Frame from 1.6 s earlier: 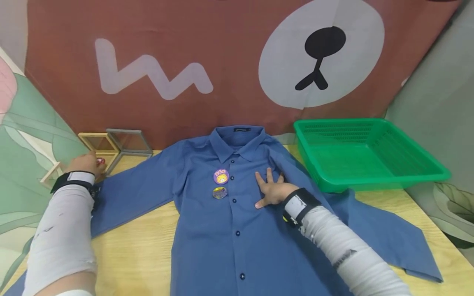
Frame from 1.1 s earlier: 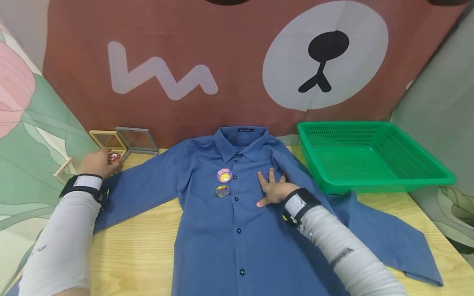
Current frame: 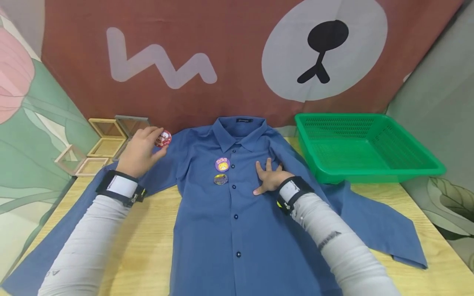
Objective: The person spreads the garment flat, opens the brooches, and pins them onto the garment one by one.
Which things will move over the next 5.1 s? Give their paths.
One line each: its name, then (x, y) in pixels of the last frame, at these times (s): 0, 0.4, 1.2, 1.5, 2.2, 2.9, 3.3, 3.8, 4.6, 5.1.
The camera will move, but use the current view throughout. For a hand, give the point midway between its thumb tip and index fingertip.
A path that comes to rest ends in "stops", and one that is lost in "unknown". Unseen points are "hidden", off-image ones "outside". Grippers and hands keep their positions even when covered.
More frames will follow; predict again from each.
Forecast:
round red cartoon brooch: (163, 139) (178, 143) (225, 162) (235, 166) (245, 173) (238, 170) (241, 170) (246, 166) (247, 163) (249, 159)
left hand: (166, 139) (181, 142) (230, 163) (240, 167) (249, 174) (244, 170) (246, 171) (249, 168) (250, 167) (245, 165)

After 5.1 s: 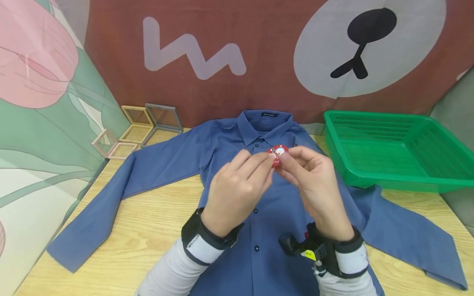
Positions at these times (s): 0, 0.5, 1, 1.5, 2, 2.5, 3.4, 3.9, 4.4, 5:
round red cartoon brooch: (278, 156) (277, 154) (275, 154) (269, 152) (256, 162) (255, 163) (259, 157) (249, 161) (247, 164) (251, 160)
left hand: (274, 162) (272, 160) (270, 158) (267, 152) (264, 153) (262, 155) (261, 151) (259, 149) (251, 154) (253, 150)
right hand: (281, 156) (280, 152) (280, 154) (279, 155) (269, 163) (265, 164) (255, 161) (252, 167) (251, 171) (248, 165)

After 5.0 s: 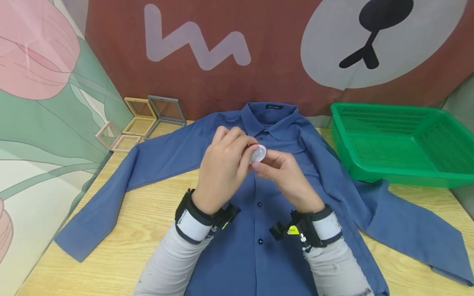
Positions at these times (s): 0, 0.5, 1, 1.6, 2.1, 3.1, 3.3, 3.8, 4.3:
round red cartoon brooch: (256, 154) (260, 150) (259, 156) (266, 155) (270, 154) (268, 155) (267, 156) (274, 151) (271, 152)
left hand: (259, 144) (256, 145) (260, 149) (261, 152) (263, 153) (262, 155) (264, 154) (275, 154) (276, 153)
right hand: (253, 159) (268, 153) (268, 157) (274, 153) (277, 151) (272, 153) (274, 152) (277, 146) (273, 147)

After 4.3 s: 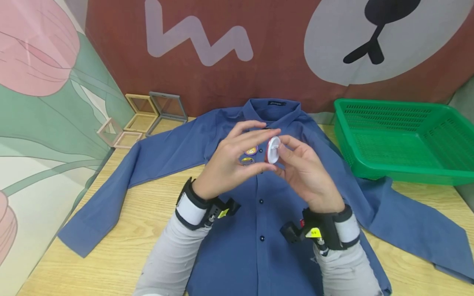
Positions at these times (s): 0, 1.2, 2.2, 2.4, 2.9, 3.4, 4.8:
round red cartoon brooch: (273, 150) (251, 151) (242, 171) stops
left hand: (279, 151) (256, 153) (247, 179) (246, 181) (245, 179) (250, 176) (249, 175)
right hand: (275, 144) (252, 170) (252, 179) (253, 178) (253, 174) stops

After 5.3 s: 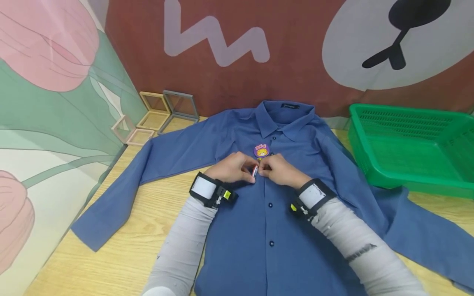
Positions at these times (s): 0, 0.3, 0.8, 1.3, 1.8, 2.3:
round red cartoon brooch: (254, 171) (255, 169) (256, 169) (257, 172) (261, 178) (261, 177)
right hand: (262, 174) (261, 172) (261, 173) (263, 175) (290, 169) (289, 170)

